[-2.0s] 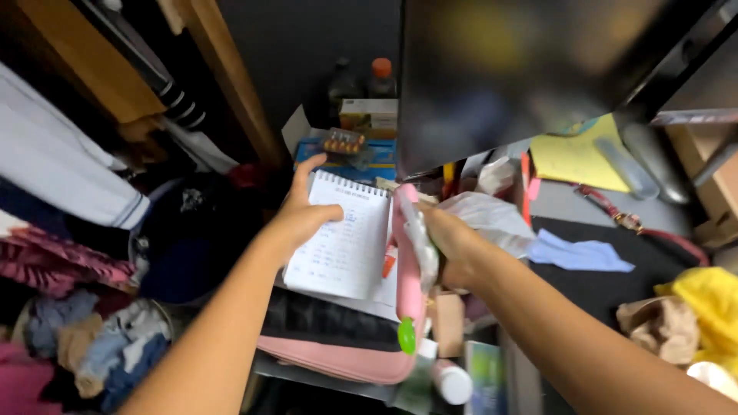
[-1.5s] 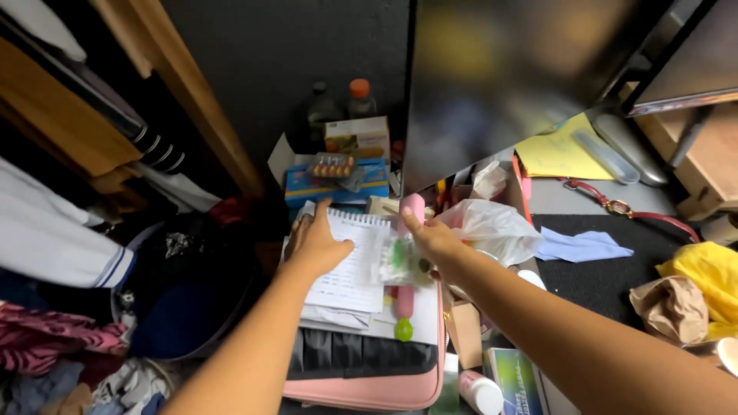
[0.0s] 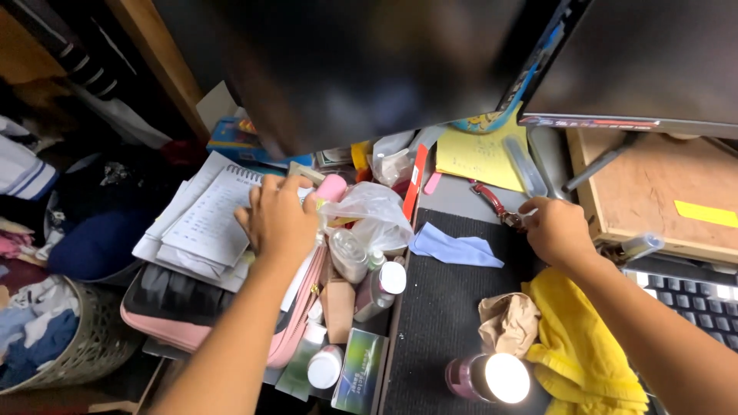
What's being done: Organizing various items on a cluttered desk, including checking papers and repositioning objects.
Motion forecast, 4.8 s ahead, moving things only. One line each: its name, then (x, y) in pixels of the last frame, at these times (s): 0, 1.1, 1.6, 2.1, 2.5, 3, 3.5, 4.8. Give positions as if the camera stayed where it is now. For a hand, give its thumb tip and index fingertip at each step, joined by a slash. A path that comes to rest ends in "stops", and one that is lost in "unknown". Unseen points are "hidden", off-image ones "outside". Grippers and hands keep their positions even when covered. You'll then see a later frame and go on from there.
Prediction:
red strap wristwatch: (509, 218) (235, 202) (220, 193) (236, 218) stops
yellow paper pad: (482, 156) (482, 156) (466, 148) (472, 151) (478, 184) (484, 243) (469, 262) (463, 225)
translucent slim case: (524, 167) (524, 167) (524, 167) (497, 156) (505, 204) (523, 236) (578, 249) (446, 238)
left hand: (315, 201)/(308, 188) (246, 190)/(254, 185) (228, 214)/(221, 203) (241, 216)/(215, 196) (367, 212)/(351, 225) (458, 251)/(465, 231) (443, 262)/(440, 240) (441, 224)/(433, 213)
right hand: (526, 227)/(523, 213) (402, 237)/(388, 205) (476, 189)/(478, 164) (466, 184)/(464, 174) (475, 239)/(471, 227) (509, 265)/(532, 227) (587, 256)/(564, 246) (480, 171)/(486, 172)

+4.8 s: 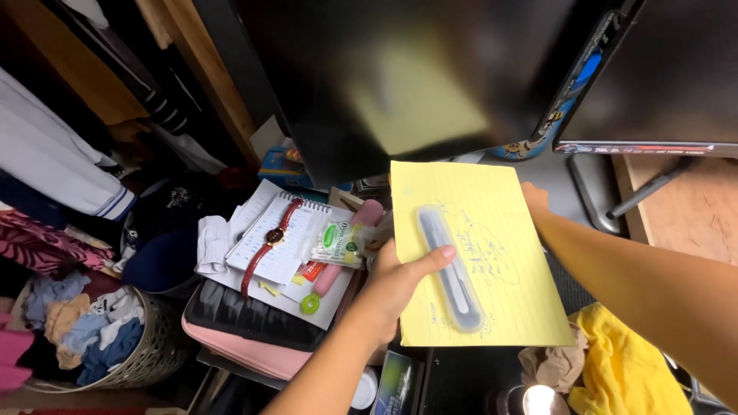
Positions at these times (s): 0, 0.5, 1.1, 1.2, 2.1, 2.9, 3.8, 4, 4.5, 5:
yellow paper pad: (473, 254) (469, 255) (476, 267) (472, 274) (278, 284) (286, 235) (280, 248) stops
translucent slim case: (449, 269) (446, 269) (453, 280) (448, 286) (222, 318) (260, 237) (264, 258) stops
pink-handled spoon: hidden hidden (585, 234) (602, 247) (556, 235) (579, 227) (475, 244) (511, 248) (713, 308) outside
pink and white sachet: (532, 234) (532, 234) (532, 234) (532, 234) (532, 234) (536, 216) (387, 247) (305, 240) (285, 241) (285, 241)
left hand: (450, 251)/(446, 238) (447, 250)/(445, 237) (453, 260)/(448, 246) (448, 266)/(444, 254) (213, 295)/(241, 286) (266, 228)/(266, 212) (384, 231)/(385, 228) (305, 232)/(294, 222) (360, 225)/(354, 189) (679, 284)/(720, 260)
right hand: (502, 194)/(509, 195) (503, 201)/(511, 205) (601, 238)/(584, 244) (620, 254)/(602, 256) (542, 250)/(550, 256) (548, 242)/(559, 232) (447, 273)/(451, 268) (477, 275)/(481, 268) (705, 338)/(691, 309) outside

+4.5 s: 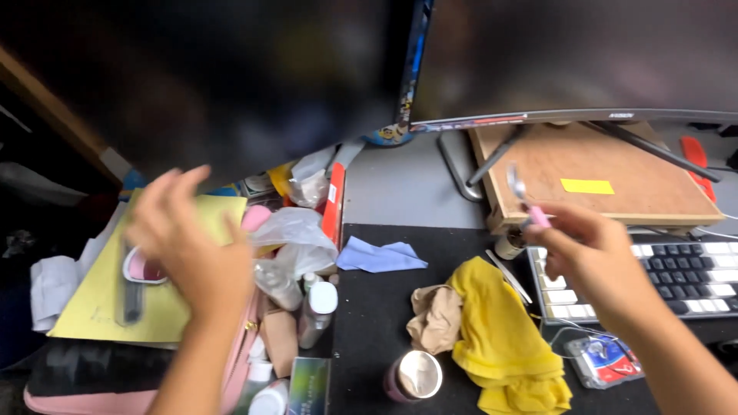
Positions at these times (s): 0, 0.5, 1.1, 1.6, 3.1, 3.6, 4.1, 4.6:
pink-handled spoon: (534, 212) outside outside outside hidden hidden hidden hidden
left hand: (225, 223)/(201, 186) (496, 198)/(512, 170) outside outside outside outside outside unknown
right hand: (530, 237)/(521, 217) outside/(737, 267) outside outside outside outside outside outside

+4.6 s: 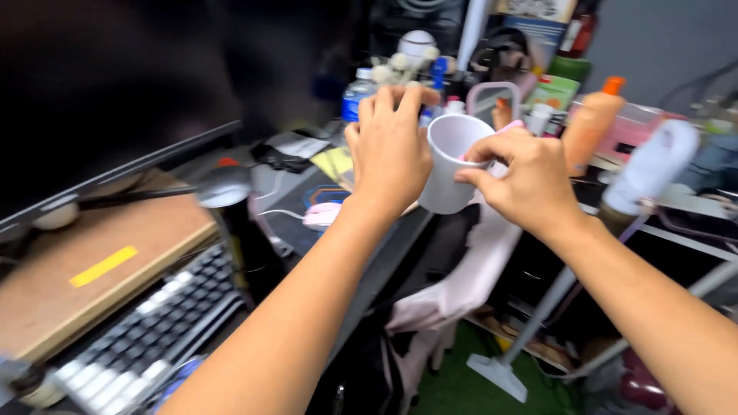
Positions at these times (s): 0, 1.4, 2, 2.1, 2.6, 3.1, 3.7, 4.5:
pink-handled spoon: (484, 148) outside outside outside outside outside outside outside
white mug: (454, 161) outside outside outside outside outside outside outside
left hand: (422, 138)/(431, 103) outside outside outside outside outside outside outside
right hand: (459, 179)/(470, 160) outside outside outside outside outside outside outside

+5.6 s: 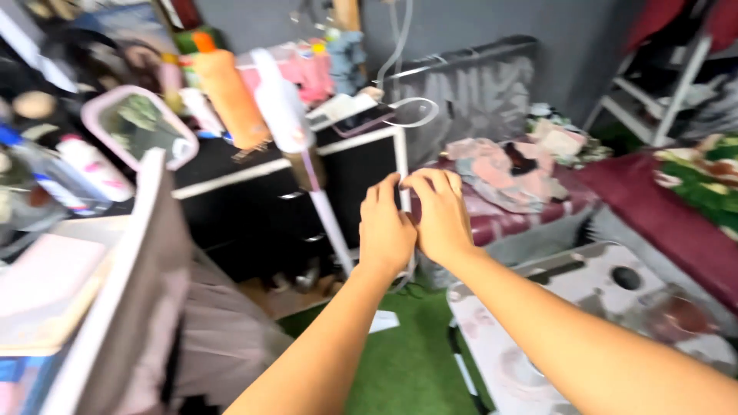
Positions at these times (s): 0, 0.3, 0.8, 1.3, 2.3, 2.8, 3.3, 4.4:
glass Pepsi bottle: hidden hidden (287, 36) (287, 36) (301, 57) (293, 32) (409, 34) hidden
left hand: (400, 216)/(395, 176) (263, 178)/(248, 132) (165, 157)/(136, 112) (192, 58)/(167, 22) (247, 35)/(235, 10) (258, 35)/(246, 13) (293, 4)/outside (347, 31)/(341, 2)
right hand: (410, 217)/(405, 187) (316, 182)/(311, 149) (184, 135)/(164, 103) (206, 37)/(188, 17) (283, 36)/(297, 18) outside outside (478, 200)/(480, 197)

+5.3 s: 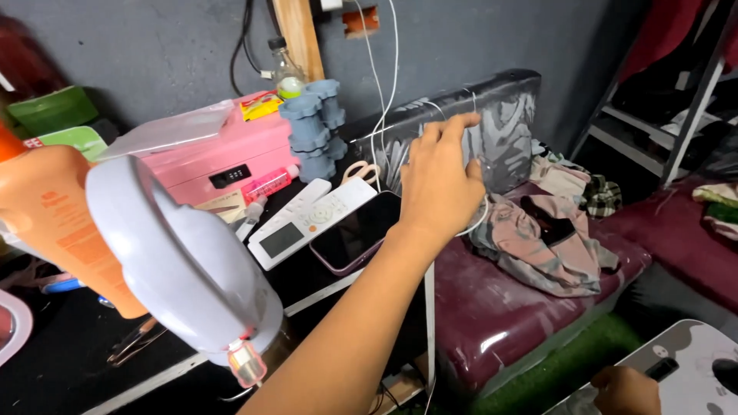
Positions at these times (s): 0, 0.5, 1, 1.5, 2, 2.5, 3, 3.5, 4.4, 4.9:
left hand: (473, 168)/(473, 118) (479, 174)/(479, 127) (449, 177)/(446, 130) (371, 111)/(359, 44) outside outside unknown
right hand: (604, 388)/(595, 378) (588, 405)/(584, 391) (563, 377)/(567, 368) (449, 138)/(447, 124) (100, 132)/(88, 108) outside outside unknown

